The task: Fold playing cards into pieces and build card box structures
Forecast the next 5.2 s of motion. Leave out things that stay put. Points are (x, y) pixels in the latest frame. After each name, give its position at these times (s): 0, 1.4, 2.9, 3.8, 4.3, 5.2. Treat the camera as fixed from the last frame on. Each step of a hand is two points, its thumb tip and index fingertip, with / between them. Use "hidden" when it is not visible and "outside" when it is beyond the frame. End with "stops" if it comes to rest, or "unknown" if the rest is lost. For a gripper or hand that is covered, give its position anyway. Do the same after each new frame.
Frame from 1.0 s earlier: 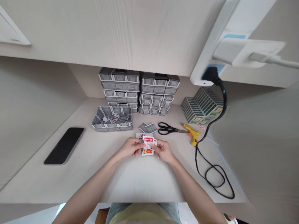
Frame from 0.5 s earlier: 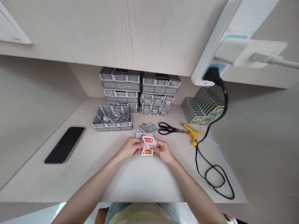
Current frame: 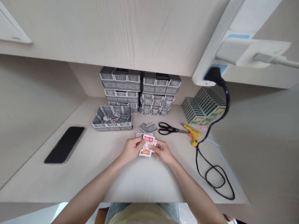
playing card with red and yellow print: (147, 146) (147, 146) (150, 144) (152, 141) (151, 143) (149, 144)
left hand: (146, 141)/(140, 149) (145, 139)/(145, 143) (147, 142)/(142, 150) (148, 144)/(145, 152) (150, 146)/(145, 153) (147, 142)/(143, 147)
right hand: (150, 146)/(149, 148) (149, 147)/(150, 148) (152, 146)/(152, 147) (155, 142)/(154, 142) (153, 145)/(154, 144) (152, 144)/(151, 145)

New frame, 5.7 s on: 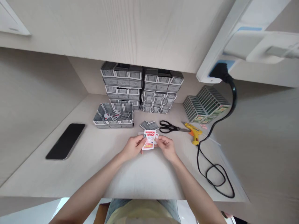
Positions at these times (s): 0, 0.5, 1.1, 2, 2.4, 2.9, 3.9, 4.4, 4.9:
playing card with red and yellow print: (149, 140) (151, 142) (152, 144) (151, 144) (152, 144) (154, 144) (152, 141) (151, 141) (149, 140)
left hand: (147, 141)/(146, 146) (149, 147)/(152, 146) (150, 149)/(151, 149) (148, 145)/(146, 150) (149, 147)/(147, 152) (152, 151)/(156, 144) (149, 146)/(149, 149) (149, 145)/(147, 150) (147, 143)/(144, 150)

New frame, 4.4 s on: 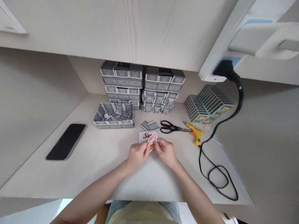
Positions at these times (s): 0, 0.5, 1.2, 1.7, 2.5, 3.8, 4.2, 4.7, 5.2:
playing card with red and yellow print: (152, 141) (150, 140) (151, 142) (152, 144) (151, 145) (150, 150) (151, 149) (150, 156) (150, 150)
playing card with picture face and grey back: (156, 140) (155, 139) (158, 141) hidden hidden (155, 149) (156, 148) (155, 154) (153, 149)
left hand: (150, 145)/(148, 151) (148, 143)/(145, 150) (149, 140)/(149, 146) (150, 143)/(150, 148) (148, 140)/(149, 136) (146, 142)/(148, 142) (146, 142)/(148, 142) (147, 146)/(150, 149) (151, 144)/(151, 145)
right hand: (155, 143)/(153, 145) (155, 143)/(153, 144) (161, 137)/(153, 146) (156, 142)/(155, 150) (157, 140)/(154, 138) (156, 142)/(154, 142) (157, 142)/(156, 141) (155, 143)/(148, 153) (156, 142)/(150, 146)

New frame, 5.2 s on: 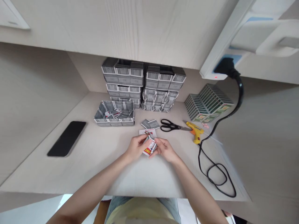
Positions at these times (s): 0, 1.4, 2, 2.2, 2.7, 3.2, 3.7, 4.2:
playing card with red and yellow print: (149, 147) (148, 148) (150, 151) (149, 151) (148, 149) (150, 151) (152, 135) (152, 142)
left hand: (151, 142)/(151, 142) (149, 137)/(153, 140) (151, 141)/(149, 148) (152, 140)/(150, 147) (151, 138)/(154, 140) (152, 142)/(154, 140) (151, 137)/(148, 131) (152, 141)/(148, 142)
right hand: (155, 140)/(149, 144) (152, 143)/(147, 143) (151, 143)/(148, 148) (151, 145)/(147, 146) (154, 142)/(148, 140) (153, 142)/(149, 146) (159, 136)/(156, 136) (158, 138)/(156, 134)

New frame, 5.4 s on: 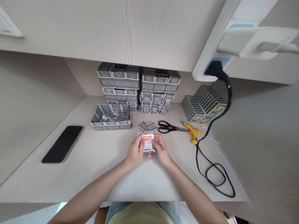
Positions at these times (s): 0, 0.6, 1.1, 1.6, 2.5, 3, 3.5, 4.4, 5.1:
playing card with red and yellow print: (149, 144) (147, 144) (147, 148) (148, 147) (148, 151) (148, 149) (150, 148) (145, 147) (148, 141)
playing card with picture face and grey back: hidden hidden hidden hidden hidden hidden hidden (146, 143) (150, 137)
left hand: (145, 140)/(146, 133) (145, 139)/(145, 138) (144, 141)/(144, 141) (147, 140)/(147, 144) (147, 146)/(147, 149) (147, 143)/(147, 146) (148, 143)/(145, 149) (143, 136)/(141, 144) (146, 141)/(147, 133)
right hand: (153, 140)/(153, 138) (152, 140)/(153, 139) (151, 142)/(152, 143) (152, 145)/(152, 142) (150, 145)/(149, 154) (151, 146)/(150, 151) (150, 147)/(149, 151) (146, 146)/(147, 150) (152, 140)/(150, 139)

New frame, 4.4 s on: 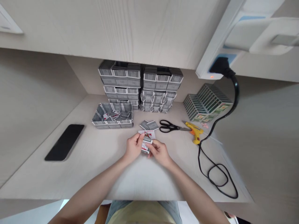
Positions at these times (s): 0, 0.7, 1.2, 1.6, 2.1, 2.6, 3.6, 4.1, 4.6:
playing card with red and yellow print: (146, 146) (150, 140) (149, 141) (147, 143) (147, 146) (141, 137) (150, 140) (147, 143) (148, 143)
playing card with picture face and grey back: (148, 142) (152, 137) (152, 137) (149, 140) (149, 147) (153, 143) (160, 137) (154, 142) (154, 143)
left hand: (144, 135)/(142, 143) (147, 140)/(148, 132) (144, 139)/(150, 131) (144, 138)/(148, 132) (146, 142)/(152, 138) (137, 133)/(138, 130) (152, 149)/(149, 144) (151, 148)/(149, 147) (149, 149)/(149, 149)
right hand: (147, 145)/(148, 149) (153, 140)/(151, 138) (152, 141)/(150, 135) (150, 146)/(150, 143) (151, 146)/(148, 138) (158, 138)/(151, 138) (166, 135)/(160, 132) (156, 140)/(154, 134) (154, 141)/(152, 135)

